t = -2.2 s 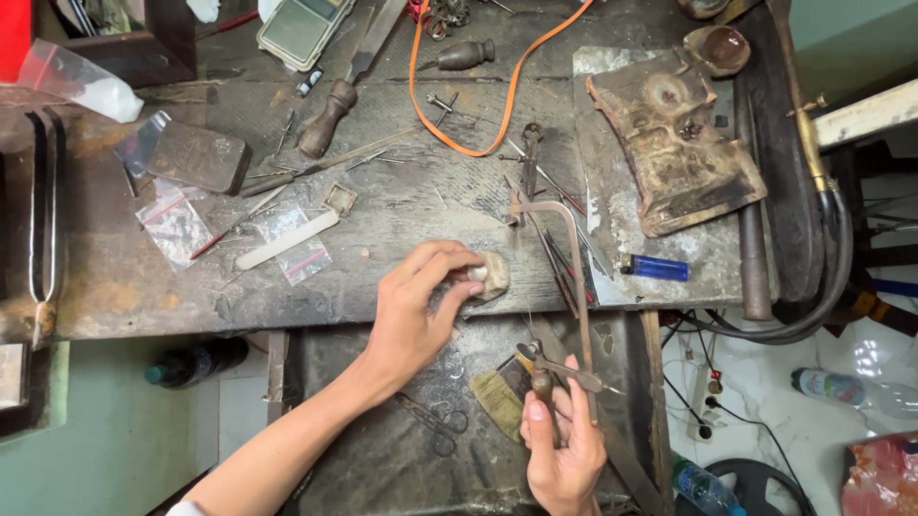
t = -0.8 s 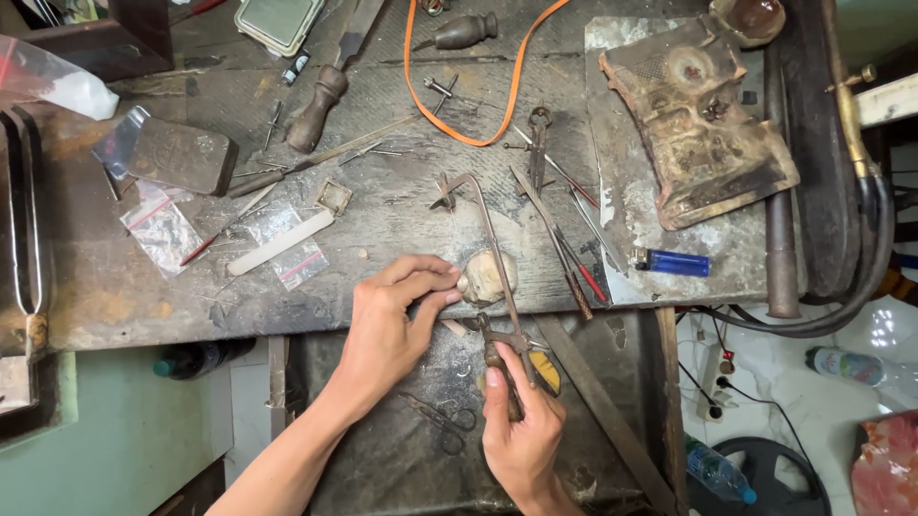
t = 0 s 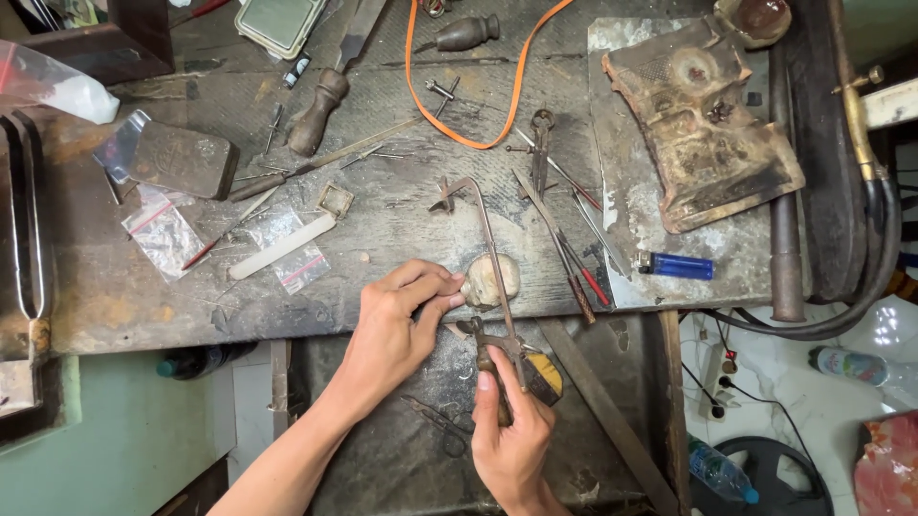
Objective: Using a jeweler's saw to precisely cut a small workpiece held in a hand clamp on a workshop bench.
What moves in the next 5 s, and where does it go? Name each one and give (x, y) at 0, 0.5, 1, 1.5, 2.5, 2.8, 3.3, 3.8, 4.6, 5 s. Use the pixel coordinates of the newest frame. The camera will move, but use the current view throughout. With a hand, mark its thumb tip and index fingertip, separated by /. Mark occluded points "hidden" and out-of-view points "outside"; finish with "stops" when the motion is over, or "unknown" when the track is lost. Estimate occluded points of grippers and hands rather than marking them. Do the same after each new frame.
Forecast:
jeweler's saw: (506, 308) (512, 315) (518, 351) (520, 349) (526, 355) (525, 355) (516, 350) (520, 349) (517, 343) (510, 317)
right hand: (483, 381)/(488, 349) (484, 394)/(490, 357) (492, 428)/(500, 390) (494, 429)/(501, 388) (509, 438)/(512, 400) (505, 434)/(511, 394) (498, 431)/(504, 391) (500, 433)/(505, 393) (498, 421)/(501, 383) (489, 393)/(494, 355)

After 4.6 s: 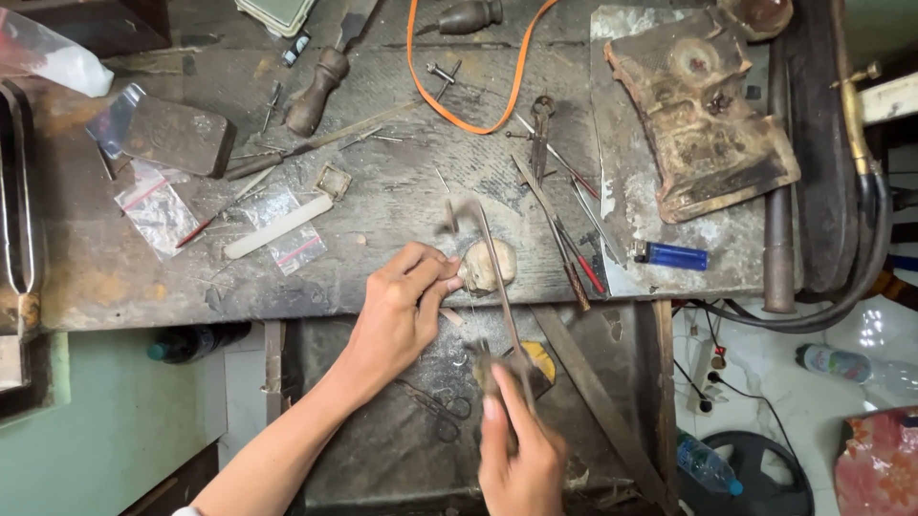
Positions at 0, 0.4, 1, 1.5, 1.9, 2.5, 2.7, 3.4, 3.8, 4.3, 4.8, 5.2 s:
jeweler's saw: (512, 330) (505, 304) (513, 325) (517, 347) (509, 328) (514, 347) (512, 348) (509, 328) (503, 311) (512, 335) (511, 345) (509, 330)
right hand: (491, 406)/(495, 369) (483, 378)/(488, 341) (490, 402)/(494, 365) (493, 421)/(500, 388) (488, 400)/(494, 365) (488, 418)/(496, 386) (489, 417)/(498, 382) (484, 406)/(490, 369) (480, 385)/(487, 348) (489, 410)/(495, 374) (491, 422)/(496, 386) (483, 408)/(490, 369)

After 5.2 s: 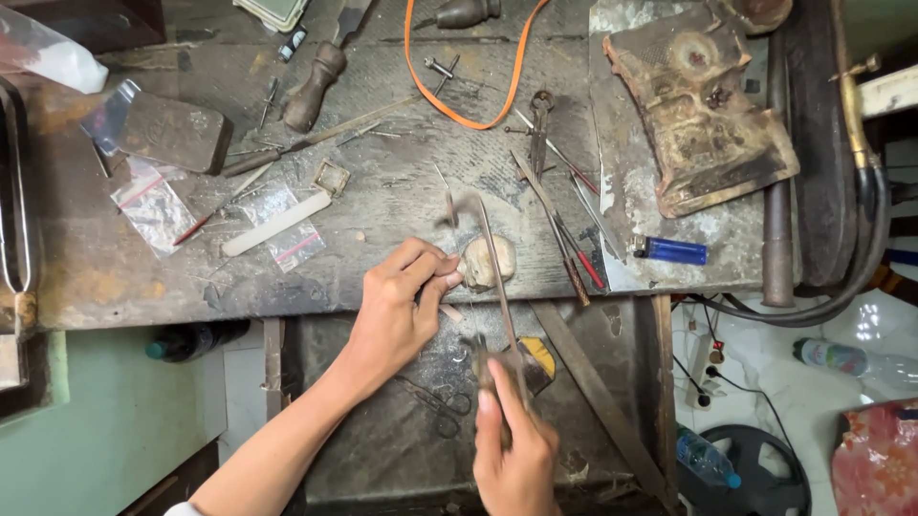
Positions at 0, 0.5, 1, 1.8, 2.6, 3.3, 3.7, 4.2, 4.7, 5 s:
jeweler's saw: (509, 325) (506, 336) (508, 336) (503, 321) (503, 315) (499, 334) (504, 334) (500, 350) (614, 329) (618, 321)
left hand: (450, 270)/(452, 276) (450, 272)/(449, 278) (451, 273)/(448, 277) (450, 271)/(443, 283) (451, 270)/(440, 286) (452, 271)/(439, 287) (453, 269)/(440, 285) (451, 270)/(441, 286) (453, 275)/(456, 248) (453, 269)/(467, 238)
right hand: (484, 403)/(490, 364) (481, 409)/(489, 374) (484, 413)/(493, 376) (479, 397)/(488, 362) (481, 387)/(487, 351) (479, 405)/(489, 372) (480, 407)/(489, 372) (476, 417)/(485, 386) (548, 390)/(561, 366) (550, 388)/(565, 364)

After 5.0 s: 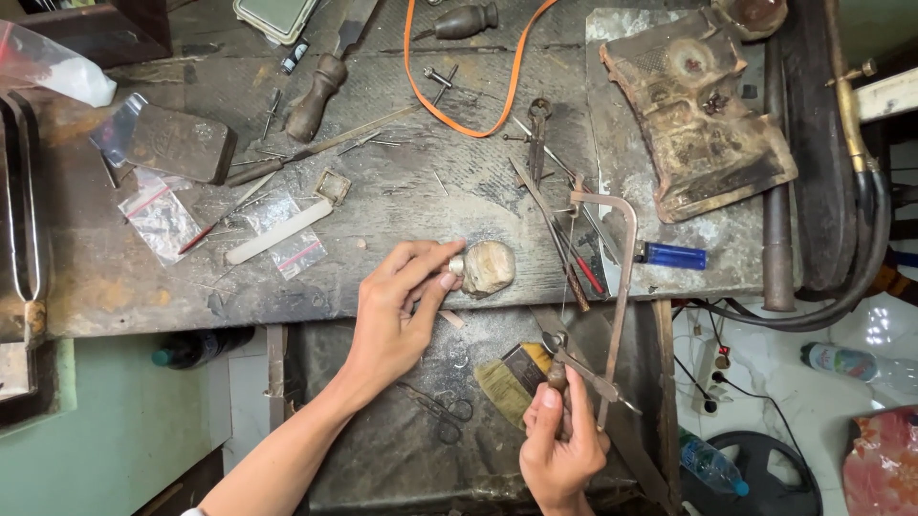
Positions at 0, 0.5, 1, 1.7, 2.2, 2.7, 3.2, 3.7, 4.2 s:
jeweler's saw: (617, 327) (608, 326) (622, 327) (511, 347) (475, 370) (531, 353) (519, 358) (586, 328) (522, 325)
small silver ring: (456, 265) (445, 262) (428, 280) (428, 280) (428, 280) (428, 280) (428, 280) (450, 281) (465, 275)
white wax stick: (280, 231) (280, 231) (282, 230) (447, 338) (385, 317) (381, 307) (336, 276) (274, 246) (274, 246)
left hand: (451, 276)/(465, 245) (446, 276)/(438, 265) (336, 234)/(331, 240) (417, 350)/(446, 310) (375, 313)/(395, 291) (366, 312)/(382, 287) (323, 285)/(327, 262) (451, 286)/(455, 268) (464, 284)/(462, 272)
right hand: (550, 394)/(565, 370) (545, 393)/(562, 368) (553, 396)/(570, 370) (502, 424)/(512, 404) (491, 440)/(490, 423) (515, 424)/(524, 402) (512, 434)/(519, 415) (541, 420)/(568, 374) (502, 399)/(507, 367)

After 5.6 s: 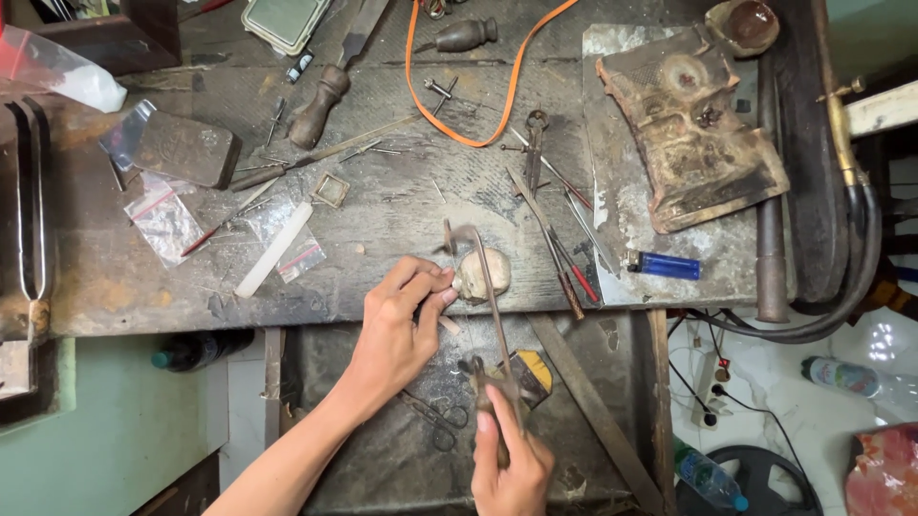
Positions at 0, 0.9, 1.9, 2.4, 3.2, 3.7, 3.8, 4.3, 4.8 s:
jeweler's saw: (503, 353) (512, 353) (509, 352) (509, 348) (505, 325) (512, 355) (517, 353) (510, 338) (507, 346)
right hand: (481, 423)/(489, 392) (496, 428)/(498, 396) (490, 426)/(495, 394) (487, 426)/(494, 390) (480, 399)/(485, 359) (486, 431)/(493, 393) (489, 428)/(496, 391) (484, 415)/(491, 378) (483, 423)/(489, 386)

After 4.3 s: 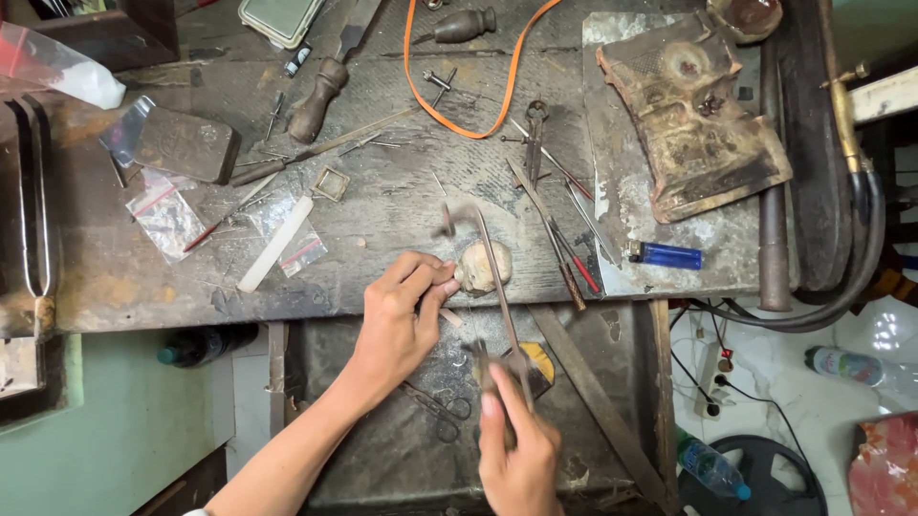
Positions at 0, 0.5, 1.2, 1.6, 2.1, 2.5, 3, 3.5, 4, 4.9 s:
right hand: (486, 406)/(492, 370) (485, 415)/(491, 378) (495, 413)/(497, 377) (487, 386)/(491, 349) (494, 417)/(500, 381) (486, 396)/(492, 357) (498, 419)/(501, 384) (493, 417)/(498, 382) stops

